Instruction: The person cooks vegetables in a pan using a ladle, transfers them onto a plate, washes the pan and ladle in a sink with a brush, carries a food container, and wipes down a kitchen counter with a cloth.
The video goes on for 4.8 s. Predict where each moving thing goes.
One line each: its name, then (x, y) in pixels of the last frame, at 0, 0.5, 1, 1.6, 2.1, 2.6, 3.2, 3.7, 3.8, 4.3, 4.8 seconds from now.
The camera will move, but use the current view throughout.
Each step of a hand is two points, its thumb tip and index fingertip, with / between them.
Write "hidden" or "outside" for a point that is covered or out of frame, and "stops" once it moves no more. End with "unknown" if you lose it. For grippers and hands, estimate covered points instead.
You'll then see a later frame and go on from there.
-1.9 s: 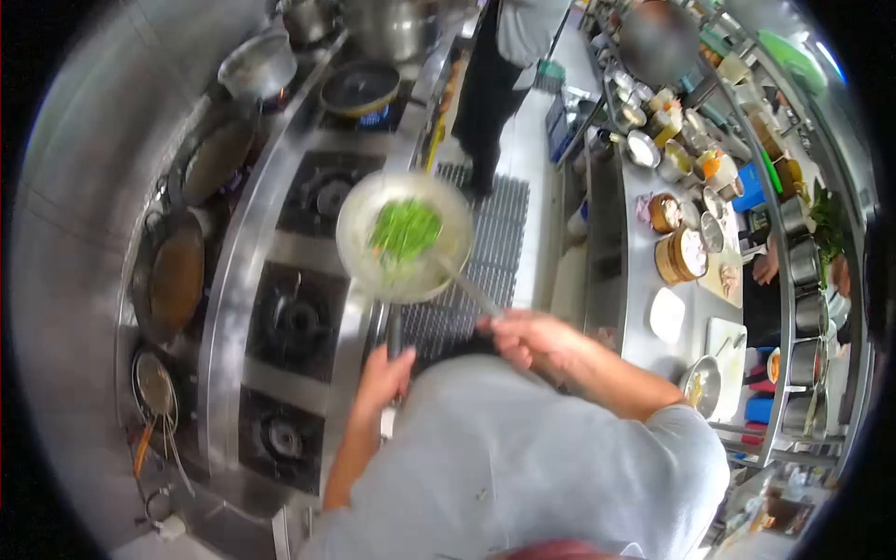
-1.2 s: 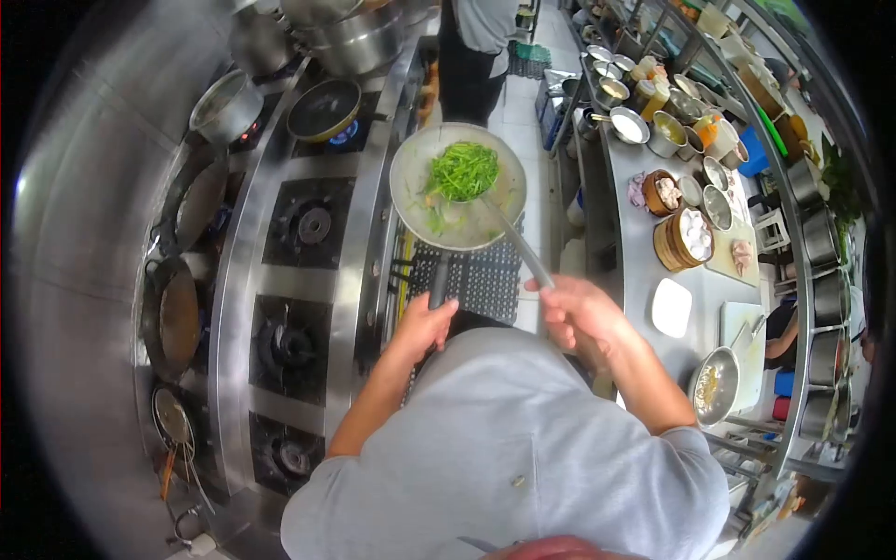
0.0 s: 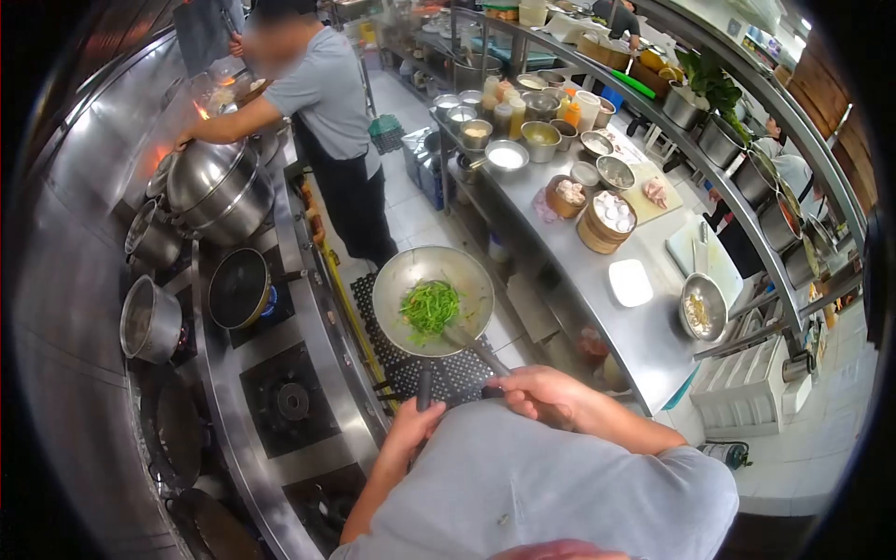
metal pan with black handle: (433, 301) (427, 303) (462, 320) (562, 310) (579, 309) (582, 306) (597, 314) (596, 314) (594, 315) (582, 315) (581, 318)
long metal ladle with wooden handle: (483, 353) (476, 354) (499, 369) (657, 322) (663, 320) (665, 329) (668, 337) (617, 385) (628, 378) (613, 377) (622, 376)
cooked green vegetables: (430, 305) (428, 309) (464, 324) (631, 269) (630, 282) stops
left hand: (443, 403)/(438, 413) (441, 404)/(436, 414) (457, 413)/(449, 422) (531, 397)/(520, 399) (563, 397)/(555, 399) (564, 396)/(556, 399) (553, 392)/(543, 394) (543, 392)/(534, 392) (537, 393)/(528, 393) (527, 397)/(517, 399) (528, 398)/(518, 400)
right hand: (503, 382)/(494, 386) (496, 379)/(491, 386) (519, 397)/(510, 402) (663, 365)/(652, 364) (659, 366)/(662, 361) (666, 377)/(672, 359) (663, 393)/(661, 377) (649, 441)/(650, 413) (657, 435)/(659, 406) (639, 441)/(642, 412) (652, 431)/(653, 404)

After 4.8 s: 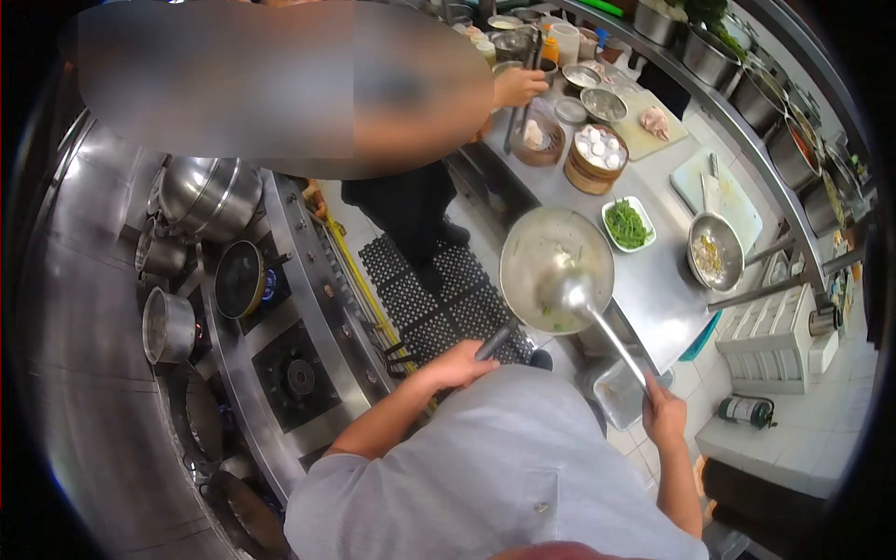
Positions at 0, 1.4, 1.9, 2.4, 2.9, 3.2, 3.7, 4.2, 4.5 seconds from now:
metal pan with black handle: (556, 272) (662, 175) (658, 183) (656, 179) (638, 176) (607, 207) (567, 260) (598, 386) (643, 413)
long metal ladle with wooden handle: (612, 336) (667, 265) (674, 269) (682, 266) (674, 255) (632, 271) (575, 328) (597, 430) (638, 454)
cooked green vegetables: (627, 224) (627, 224) (627, 224) (627, 224) (627, 224) (627, 224) (628, 228) (667, 366) (701, 419)
white square plate: (629, 224) (629, 224) (629, 224) (629, 224) (629, 224) (629, 224) (629, 230) (670, 369) (702, 422)
left hand: (499, 363)/(489, 365) (609, 248)/(596, 248) (600, 254)/(586, 251) (596, 248)/(581, 247) (607, 281)/(598, 286) (603, 323)/(594, 325) (575, 388)/(565, 393) (590, 482)/(581, 484) (627, 495)/(619, 498)
right hand: (648, 400)/(647, 369) (674, 329)/(681, 304) (685, 335)/(692, 305) (688, 330)/(695, 303) (687, 329)/(674, 310) (654, 310)/(629, 313) (650, 243)/(642, 245) (684, 381)/(676, 381) (711, 432)/(705, 427)

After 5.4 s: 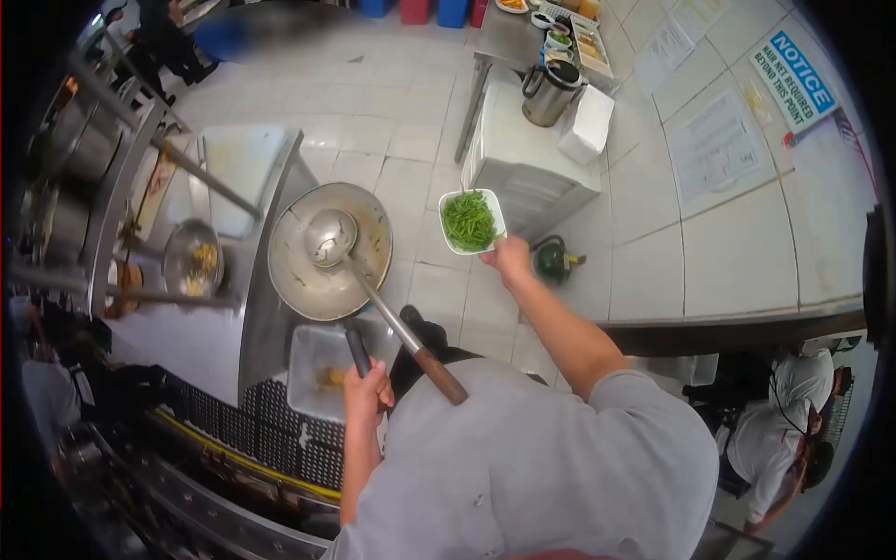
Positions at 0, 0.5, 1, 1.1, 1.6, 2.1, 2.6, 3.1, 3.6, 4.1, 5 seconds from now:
metal pan with black handle: (329, 251) (352, 107) (310, 165) (301, 200) (360, 511) outside outside outside outside outside outside
long metal ladle with wooden handle: (372, 294) (377, 167) (373, 204) (372, 215) (381, 469) outside outside stops
cooked green vegetables: (469, 221) (490, 63) (514, 27) (514, 27) hidden hidden hidden hidden hidden hidden hidden
white square plate: (472, 221) (494, 63) (513, 27) (513, 27) hidden hidden hidden hidden hidden hidden hidden
left hand: (383, 363)/(375, 368) (392, 185)/(387, 194) (407, 206)/(404, 217) (407, 235)/(407, 246) (446, 478)/(456, 478) outside outside outside outside outside outside
right hand: (498, 235)/(488, 237) (506, 82)/(503, 82) (475, 64)/(470, 68) (439, 108)/(437, 111) (400, 458)/(427, 453) outside outside outside outside outside outside

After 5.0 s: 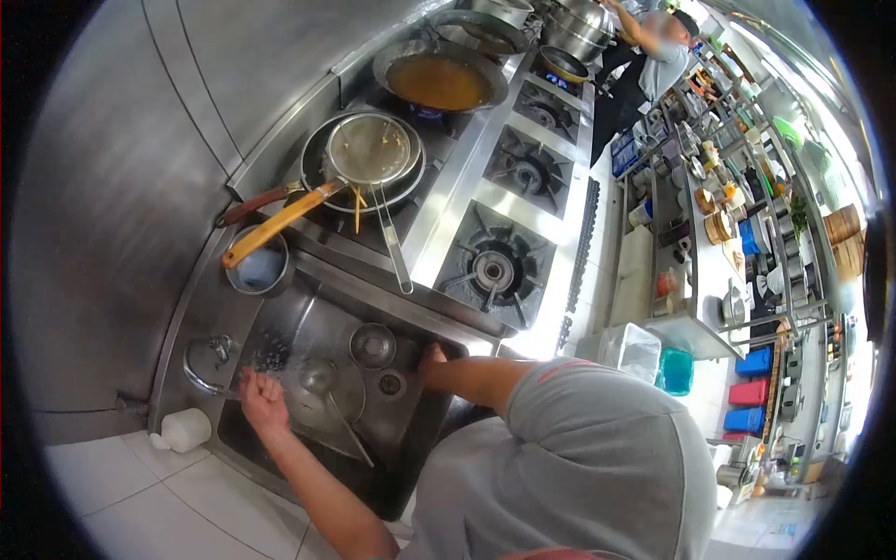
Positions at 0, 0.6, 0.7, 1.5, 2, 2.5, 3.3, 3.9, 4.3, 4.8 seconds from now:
long metal ladle with wooden handle: (342, 417) (347, 423) (344, 418) (349, 432) (329, 437) (373, 449) (351, 437) (332, 442) (327, 436) (310, 436)
bamboo wok brush: hidden (293, 394) (293, 391) (252, 267) (294, 365) (369, 403) (339, 402) (315, 346) (319, 360) (309, 391)
left hand: (243, 373)/(250, 375) (374, 448)/(367, 453) (376, 447)/(375, 451) (273, 373)/(278, 373) (337, 465)/(348, 456) (381, 470)/(400, 464) (369, 460)/(374, 472) (358, 461)/(365, 462) (366, 470)/(355, 475) (351, 468)/(339, 472)
right hand: (435, 384)/(436, 377) (335, 400)/(323, 384) (328, 390)/(312, 372) (275, 272)/(269, 264) (360, 382)/(341, 342) (403, 404)/(396, 396) (376, 394)/(375, 390) (349, 361)/(346, 351) (362, 369)/(352, 352) (351, 386)/(328, 367)

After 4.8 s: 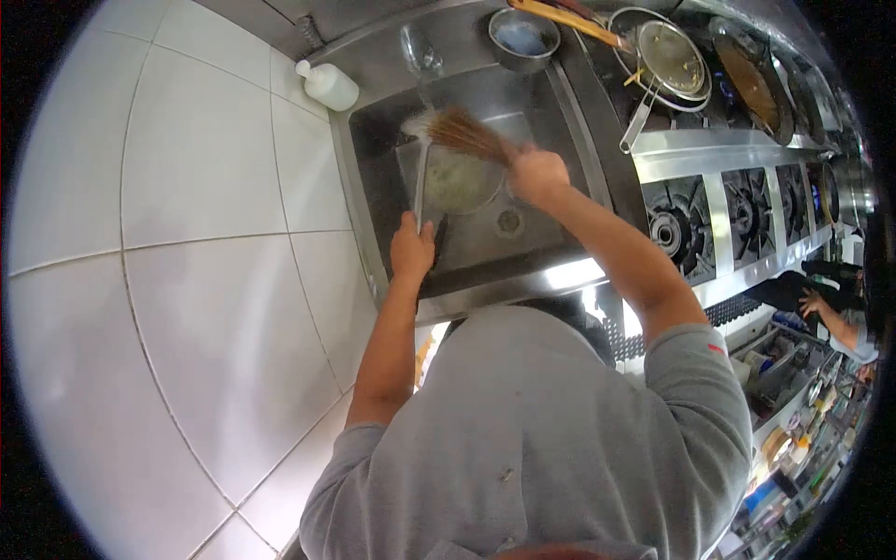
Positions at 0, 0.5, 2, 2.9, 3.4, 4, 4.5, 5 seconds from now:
metal pan with black handle: (456, 174) (456, 174) (456, 174) (457, 172) (468, 137) (464, 121) (456, 135) (439, 129)
long metal ladle with wooden handle: (420, 179) (422, 206) (375, 135) (369, 154) stops
bamboo wok brush: (473, 137) (448, 126) (489, 165) (511, 14) (507, 17) (536, 92) (505, 221) (490, 189)
left hand: (426, 225)/(413, 219) (423, 251)/(411, 242) (384, 148)/(367, 137) (450, 238)/(440, 245) (461, 184)/(466, 200) (422, 93)/(433, 94) (456, 160)/(456, 166) (436, 157)/(437, 164)
right hand: (508, 166)/(506, 138) (508, 141)/(498, 110) (517, 166)/(510, 176) (523, 35)/(522, 30) (525, 46)/(521, 42) (572, 130)/(573, 97) (527, 235)/(535, 234) (506, 205)/(514, 206)

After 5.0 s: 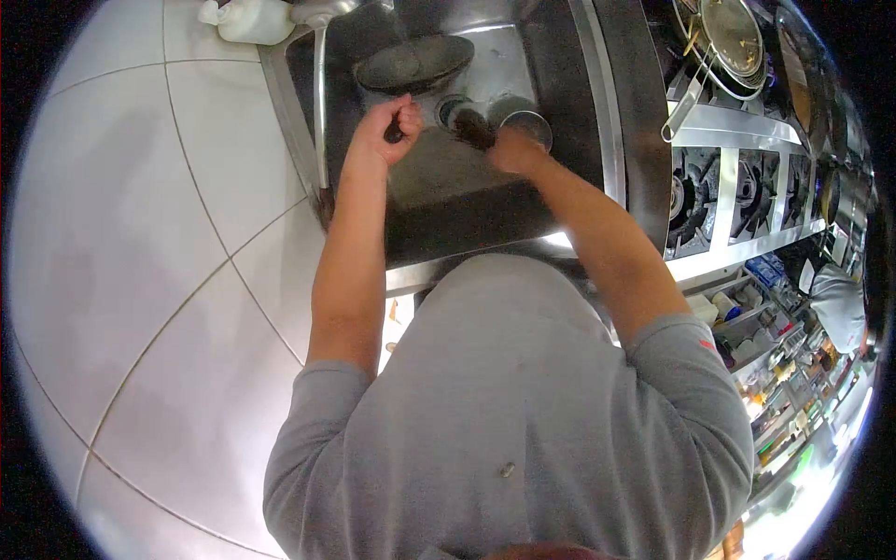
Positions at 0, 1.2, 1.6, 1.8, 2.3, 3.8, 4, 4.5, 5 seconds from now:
metal pan with black handle: (413, 63) (446, 124) (438, 134) (464, 131) (445, 118) (430, 100) (431, 99) (444, 117) (446, 119)
bamboo wok brush: (476, 132) (432, 161) (458, 193) (452, 114) (457, 170) (471, 163) (488, 139) (480, 92) (452, 173)
left hand: (408, 96)/(410, 107) (451, 246)/(444, 247) (454, 251)/(449, 247) (465, 247)/(460, 241) (455, 242)/(445, 232) (424, 235)/(413, 221) (427, 234)/(415, 220) (441, 250)/(431, 239) (442, 242)/(435, 229)
right hand: (497, 154)/(505, 153) (489, 176)/(485, 157) (511, 205)/(501, 190) (476, 159)/(476, 148) (517, 184)/(506, 163) (528, 181)/(511, 167) (529, 182)/(520, 158) (515, 146)/(508, 114) (511, 194)/(499, 175)

